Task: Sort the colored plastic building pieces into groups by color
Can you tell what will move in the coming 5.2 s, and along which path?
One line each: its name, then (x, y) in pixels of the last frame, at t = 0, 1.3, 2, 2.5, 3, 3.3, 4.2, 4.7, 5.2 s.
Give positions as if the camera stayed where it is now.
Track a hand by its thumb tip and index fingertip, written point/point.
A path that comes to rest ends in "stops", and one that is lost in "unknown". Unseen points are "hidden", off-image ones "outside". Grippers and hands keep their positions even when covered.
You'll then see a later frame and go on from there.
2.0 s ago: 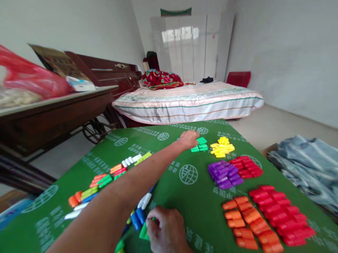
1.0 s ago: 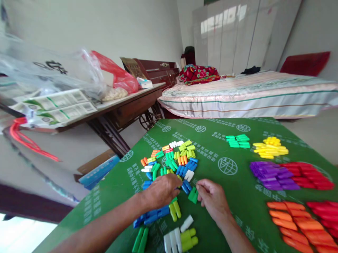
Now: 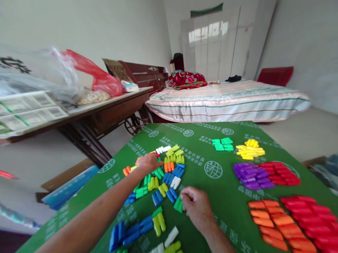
small bunch of green pieces: (158, 160) hidden hidden (216, 143) (216, 143) (216, 143) (216, 143) (216, 143) hidden
small bunch of green pieces: (154, 172) (154, 172) (154, 172) (154, 172) (154, 172) (154, 172) (154, 172) (152, 164) (220, 143)
left hand: (162, 162)/(155, 161) (216, 146)/(218, 143) (213, 146)/(213, 144) (167, 164)/(168, 161) unknown

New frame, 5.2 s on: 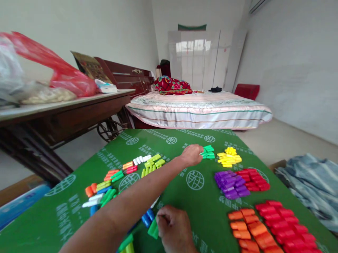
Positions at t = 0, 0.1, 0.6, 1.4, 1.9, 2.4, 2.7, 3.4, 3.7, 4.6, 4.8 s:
pair of green pieces: (108, 223) (108, 223) (108, 223) (108, 223) (108, 223) (107, 221) (146, 173) (201, 146) (202, 147) (200, 150) (200, 150)
left hand: (199, 157)/(201, 157) (205, 154)/(207, 154) (208, 152)/(209, 151) (134, 183)/(137, 181) (105, 225)/(112, 218) (97, 230)/(111, 215) (142, 180)/(146, 174) (197, 148)/(199, 146) (198, 149)/(200, 146) (184, 152)/(184, 153) (162, 167)/(163, 167)

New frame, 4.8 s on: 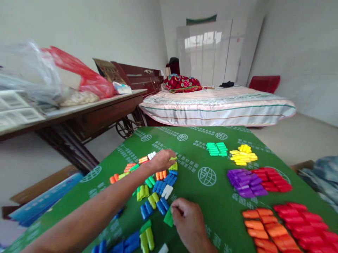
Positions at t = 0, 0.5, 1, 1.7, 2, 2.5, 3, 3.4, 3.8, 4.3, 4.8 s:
pair of green pieces: (169, 217) (169, 217) (169, 217) (176, 222) (175, 220) (197, 158) (222, 142) (221, 144) stops
pair of green pieces: (134, 168) (134, 168) (134, 168) (134, 168) (134, 168) (134, 168) (134, 168) (134, 168) (135, 169) (137, 169) (140, 164)
left hand: (174, 162)/(174, 161) (124, 208)/(124, 209) (142, 234)/(143, 234) (175, 237)/(176, 225) (172, 233)/(175, 222) (193, 161)/(195, 159) (218, 143)/(220, 143) (214, 141)/(216, 141) (172, 147)/(172, 148) (132, 172)/(136, 168) (139, 166)/(141, 164)
right hand: (175, 210)/(169, 216) (174, 213)/(171, 217) (174, 211)/(173, 215) (175, 209)/(174, 211) (174, 205)/(175, 210) (173, 204)/(171, 207) (173, 207)/(169, 207) (175, 208)/(169, 206) (174, 208)/(170, 210) stops

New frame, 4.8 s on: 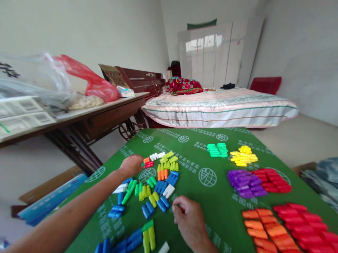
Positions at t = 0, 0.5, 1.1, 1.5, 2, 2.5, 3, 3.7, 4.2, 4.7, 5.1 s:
pair of green pieces: (143, 164) (208, 146) (215, 145) (212, 148) (212, 148) (212, 148) (212, 148) (212, 148) hidden hidden hidden
bunch of long green pieces: (129, 191) (129, 191) (129, 191) (129, 191) (132, 191) (134, 189) (135, 183) (174, 158) (225, 144) stops
left hand: (142, 166)/(143, 164) (206, 149)/(206, 146) (213, 146)/(213, 146) (174, 162)/(173, 163) (127, 201)/(128, 200) (126, 198)/(131, 194) (132, 188)/(134, 183) (171, 162)/(174, 154) (222, 144)/(224, 143) (219, 140)/(222, 139) (213, 148)/(218, 146)

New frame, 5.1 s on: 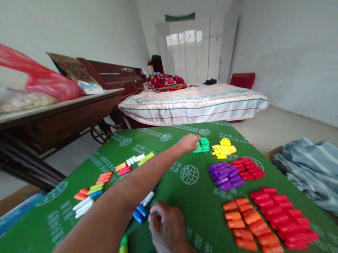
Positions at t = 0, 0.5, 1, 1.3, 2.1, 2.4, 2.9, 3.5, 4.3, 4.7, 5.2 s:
single green piece: (124, 241) (124, 241) (124, 241) (124, 241) (124, 241) (126, 250) (124, 246) (186, 144) (196, 139) (193, 143) (193, 143)
left hand: (195, 146)/(199, 143) (199, 146)/(199, 146) (199, 146)/(199, 147) (198, 147)/(197, 148) (129, 206)/(126, 214) outside outside/(124, 244) (183, 147)/(183, 146) (195, 138)/(194, 137) (170, 144)/(170, 144) (133, 192)/(127, 191)
right hand: (154, 218)/(149, 217) (154, 217)/(148, 217) (155, 217)/(148, 219) (155, 217)/(149, 220) (155, 221)/(152, 223) (155, 222)/(153, 225) (154, 220)/(150, 224) (155, 219)/(149, 220) (154, 219)/(149, 217) (154, 219)/(150, 222) (154, 221)/(150, 226)

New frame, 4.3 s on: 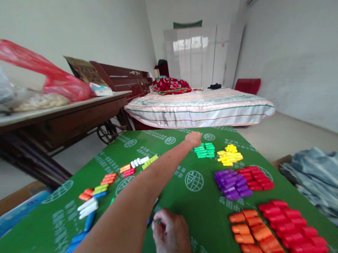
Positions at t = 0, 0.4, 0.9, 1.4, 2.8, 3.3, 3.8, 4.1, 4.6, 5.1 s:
pair of green pieces: (131, 198) (131, 198) (131, 198) (134, 190) (194, 146) (199, 149) stops
small green pieces: (105, 216) (105, 216) (105, 216) (105, 216) (105, 216) (105, 216) (98, 226) hidden hidden hidden
cluster of lime pieces: (121, 213) (121, 213) (121, 213) (117, 212) (120, 213) (120, 213) (115, 213) (123, 211) (121, 215) (127, 220)
left hand: (201, 143)/(199, 142) (175, 147)/(175, 147) (136, 194)/(131, 193) (129, 198)/(130, 193) (190, 146)/(192, 144) (111, 205)/(122, 197) (104, 231)/(102, 224) (113, 229)/(102, 226) (111, 229)/(95, 238) (115, 233)/(102, 242)
right hand: (157, 225)/(152, 223) (158, 225)/(153, 227) (158, 227)/(153, 232) (157, 226)/(151, 231) (159, 225)/(152, 226) (158, 227)/(153, 232) (158, 226)/(152, 232) (158, 227)/(153, 232) (158, 226)/(152, 229) (157, 224)/(151, 227)

